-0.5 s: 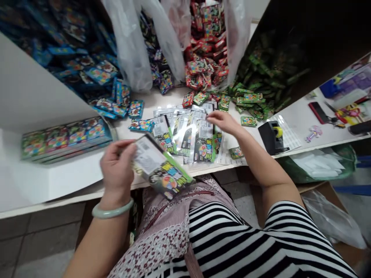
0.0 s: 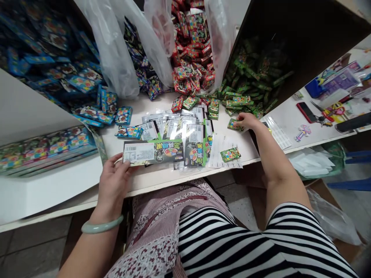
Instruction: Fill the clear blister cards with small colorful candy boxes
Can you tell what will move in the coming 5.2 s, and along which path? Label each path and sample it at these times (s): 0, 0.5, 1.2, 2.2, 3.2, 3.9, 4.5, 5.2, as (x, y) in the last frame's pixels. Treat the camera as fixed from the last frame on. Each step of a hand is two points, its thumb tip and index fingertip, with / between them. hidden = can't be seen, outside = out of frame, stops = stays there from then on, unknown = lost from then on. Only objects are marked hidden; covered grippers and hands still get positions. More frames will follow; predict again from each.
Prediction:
clear blister card with black and green print: (153, 152) (159, 154) (161, 152) (167, 159) (156, 154) (149, 155) stops
small green candy box: (235, 124) (224, 119) (203, 126) (184, 154) hidden hidden hidden hidden
small red candy box: (177, 103) (177, 103) (177, 103) (177, 103) (179, 105) (175, 113) (188, 136) (188, 137)
left hand: (132, 161)/(121, 155) (155, 168)/(145, 147) (164, 168)/(152, 139) (166, 178)/(158, 147) (161, 170)/(144, 143) (156, 172)/(137, 145) stops
right hand: (233, 125)/(235, 122) (225, 120)/(225, 111) (207, 136)/(201, 116) (195, 160)/(177, 151) (175, 111)/(178, 98) (175, 108)/(174, 114) (188, 126)/(189, 130) (188, 139)/(187, 123)

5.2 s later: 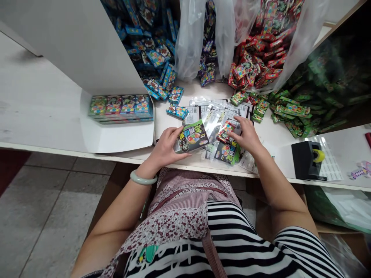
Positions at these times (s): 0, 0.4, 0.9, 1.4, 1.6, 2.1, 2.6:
clear blister card with black and green print: (191, 137) (195, 137) (200, 146) (191, 131) (190, 131) (194, 131) (197, 135)
small red candy box: (227, 131) (228, 130) (220, 145) hidden hidden hidden hidden
left hand: (191, 154)/(186, 125) (192, 155)/(188, 125) (195, 161)/(195, 131) (191, 149)/(186, 119) (191, 146)/(183, 117) (193, 147)/(188, 120) (194, 152)/(192, 126)
right hand: (227, 133)/(231, 117) (225, 140)/(225, 117) (220, 156)/(210, 137) (212, 138)/(202, 128) (207, 126)/(199, 116) (211, 121)/(208, 112) (209, 122)/(211, 116)

